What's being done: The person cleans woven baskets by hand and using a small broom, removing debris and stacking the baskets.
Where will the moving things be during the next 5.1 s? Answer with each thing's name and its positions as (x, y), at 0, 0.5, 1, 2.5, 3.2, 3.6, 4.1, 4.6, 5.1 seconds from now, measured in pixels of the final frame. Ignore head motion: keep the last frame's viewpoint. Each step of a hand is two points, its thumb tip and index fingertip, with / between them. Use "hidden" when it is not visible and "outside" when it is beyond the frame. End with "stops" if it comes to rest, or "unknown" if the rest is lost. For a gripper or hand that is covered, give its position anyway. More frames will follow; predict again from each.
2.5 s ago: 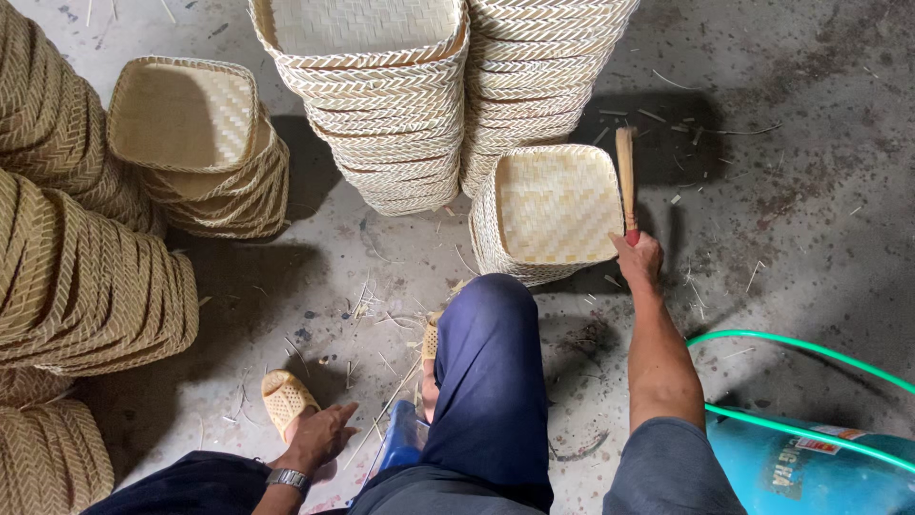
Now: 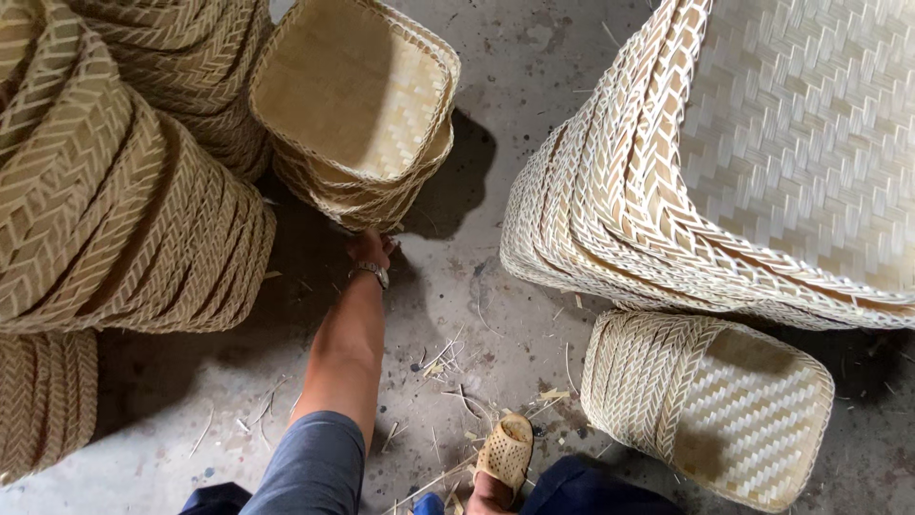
small straw broom with red handle: hidden hidden hidden outside outside (468, 501) outside outside (729, 472)
short stack of woven baskets: (357, 157) (360, 155) (367, 310) hidden hidden hidden hidden hidden hidden
square woven basket: (353, 86) (357, 84) (375, 217) (366, 327) (377, 399) (366, 499) (394, 479) (438, 463) outside
left hand: (371, 215)/(374, 222) (379, 216)/(385, 225) (403, 327)/(403, 337) (365, 368)/(342, 355) (303, 431)/(281, 399) outside/(257, 472) outside/(257, 472) (290, 462)/(308, 434) (385, 507)/(352, 457)

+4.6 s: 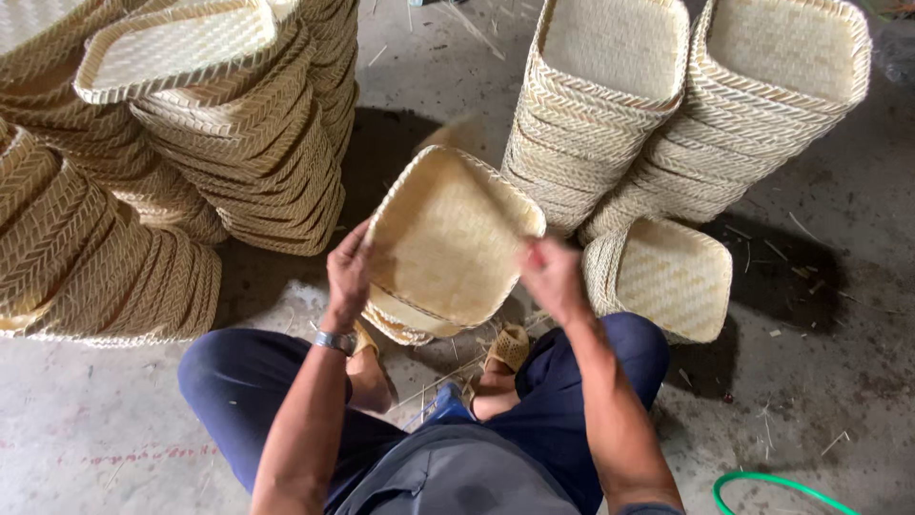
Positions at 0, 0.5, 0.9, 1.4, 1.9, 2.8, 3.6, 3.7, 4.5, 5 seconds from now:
small straw broom with red handle: (499, 236) (593, 187) (538, 174) (485, 182) (517, 201) (543, 162) (423, 239) (554, 187) (893, 336) (778, 313)
square woven basket: (452, 236) (462, 245) (466, 213) (446, 243) (430, 218) (393, 182) (422, 198) (429, 176) (749, 272) (679, 277)
square woven basket: (426, 315) (426, 315) (426, 315) (426, 315) (426, 315) (426, 315) (426, 315) (426, 315) (426, 315) (463, 276)
left hand: (370, 237)/(378, 232) (424, 237)/(408, 210) (459, 233)/(457, 215) (418, 247)/(421, 214) (378, 235)/(377, 206) (331, 222)/(331, 197) (407, 236)/(404, 210) (439, 253)/(435, 223) (473, 330)/(486, 308) (387, 309)/(357, 289)
right hand: (513, 252)/(525, 247) (534, 258)/(540, 255) (541, 263)/(553, 251) (532, 259)/(539, 230) (543, 264)/(535, 252) (506, 276)/(516, 245) (492, 312)/(485, 289) (518, 298)/(520, 279) (785, 350)/(784, 355) (717, 327)/(713, 328)

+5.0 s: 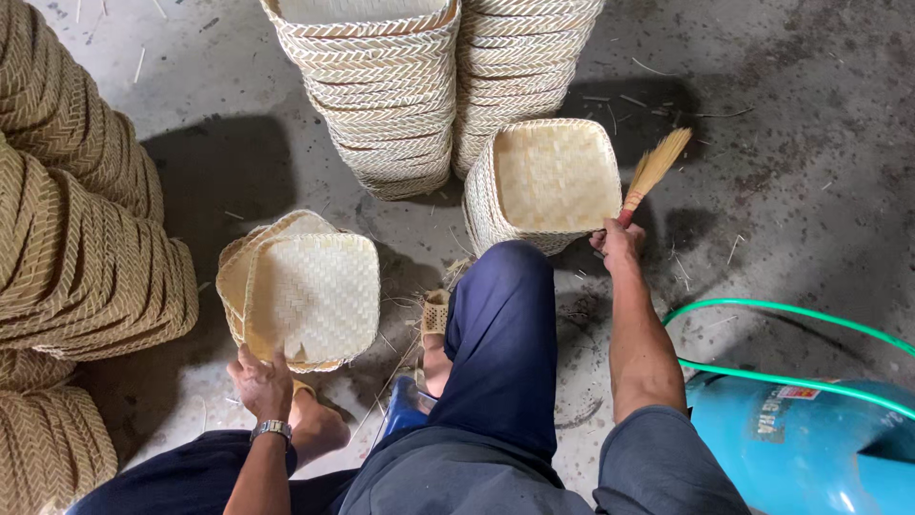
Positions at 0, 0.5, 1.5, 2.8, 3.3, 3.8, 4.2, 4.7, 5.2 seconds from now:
small straw broom with red handle: (649, 175) (637, 178) (399, 180) (259, 227) (373, 155) (302, 232) (320, 188) (358, 205) (184, 368)
square woven basket: (556, 176) (552, 179) (534, 195) stops
square woven basket: (312, 298) (311, 299) (280, 288) (262, 283) (272, 303) (283, 297) (258, 285) (206, 291) (175, 253)
left hand: (281, 347)/(238, 343) (275, 352)/(238, 346) (221, 331)/(208, 324) (172, 318)/(162, 294) (204, 294)/(159, 277) (243, 291)/(234, 270) (221, 312)/(230, 296) (139, 337)/(158, 319) (193, 315)/(186, 303)
right hand: (604, 212)/(602, 214) (593, 215)/(597, 220) (457, 248)/(452, 230) (351, 275)/(353, 253) (364, 262)/(376, 243) (343, 322)/(351, 301) (379, 241)/(376, 230) (407, 245)/(405, 236) (313, 366)/(288, 350)

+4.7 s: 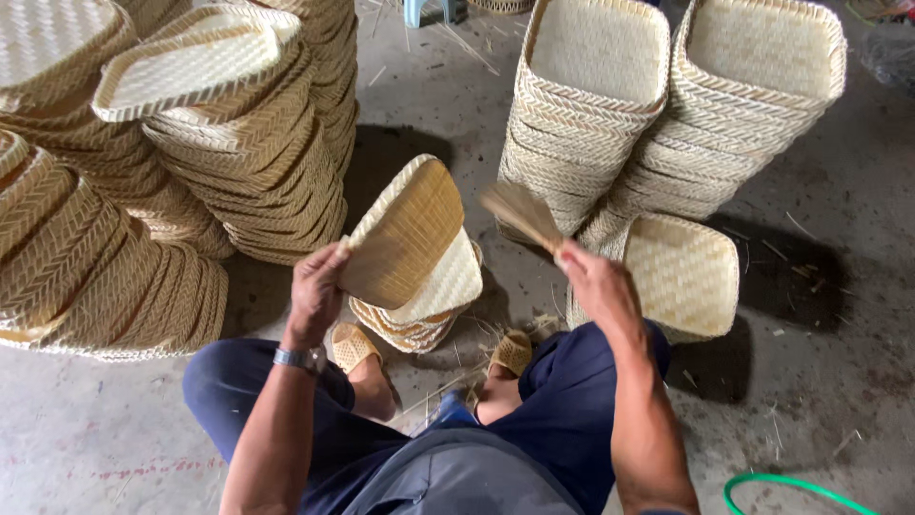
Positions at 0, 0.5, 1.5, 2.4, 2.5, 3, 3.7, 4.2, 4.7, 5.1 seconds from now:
small straw broom with red handle: (529, 219) (386, 272) (738, 202) (791, 313) (787, 313) (773, 310) (800, 327) (783, 354) (513, 242) (402, 247)
square woven basket: (403, 232) (382, 200) (565, 198) (695, 267) (693, 267) (686, 269) (675, 262) stops
square woven basket: (436, 279) (436, 279) (436, 279) (436, 279) (436, 279) (436, 279) (436, 279) (416, 266) (429, 261) (444, 265)
left hand: (345, 244)/(359, 238) (366, 250)/(364, 240) (532, 321)/(550, 300) (439, 380)/(445, 362) (438, 381)/(444, 363) (436, 385)/(439, 367) (411, 312)/(404, 300) (376, 309)/(358, 302) (404, 296)/(389, 294) (395, 296)/(397, 284)
right hand: (555, 263)/(551, 258) (472, 313)/(453, 295) (635, 265)/(635, 273) (720, 314)/(720, 324) (718, 315)/(712, 325) (707, 316)/(702, 324) (729, 319)/(725, 332) (710, 360)/(712, 372) (520, 304)/(526, 289) (457, 284)/(452, 267)

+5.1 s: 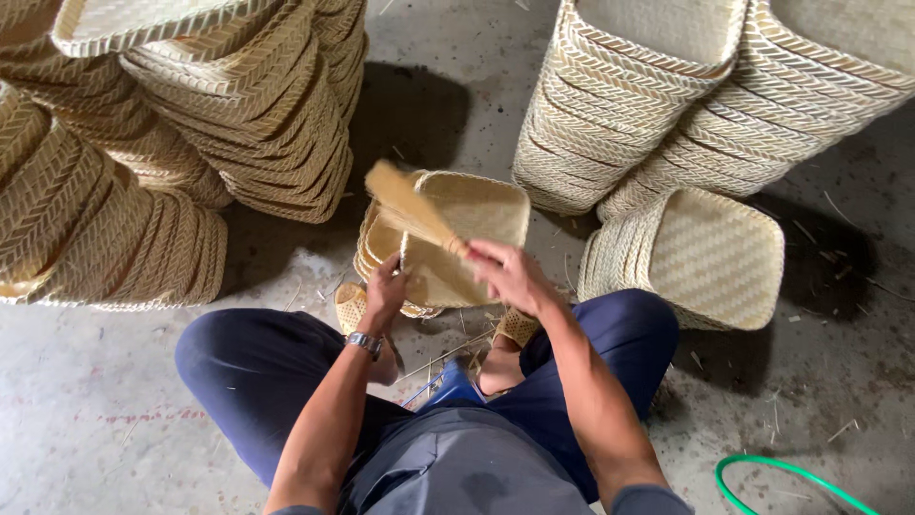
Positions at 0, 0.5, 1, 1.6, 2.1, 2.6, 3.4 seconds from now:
small straw broom with red handle: (422, 217) (486, 241) (614, 123) (568, 179) (491, 171) (484, 190) (497, 227)
square woven basket: (465, 239) (446, 200) (446, 203) (454, 219) (442, 238) (440, 239) (400, 176)
left hand: (410, 267)/(413, 254) (407, 254)/(406, 236) (398, 259)/(398, 243) (448, 233)/(428, 209) (442, 248)/(445, 233) (415, 238)/(420, 231) (327, 199)/(346, 194)
right hand: (479, 264)/(474, 244) (511, 277)/(507, 272) (568, 203)/(578, 196) (516, 263)/(528, 254) (532, 265)/(543, 235) (536, 249)/(528, 238) (548, 269)/(539, 262)

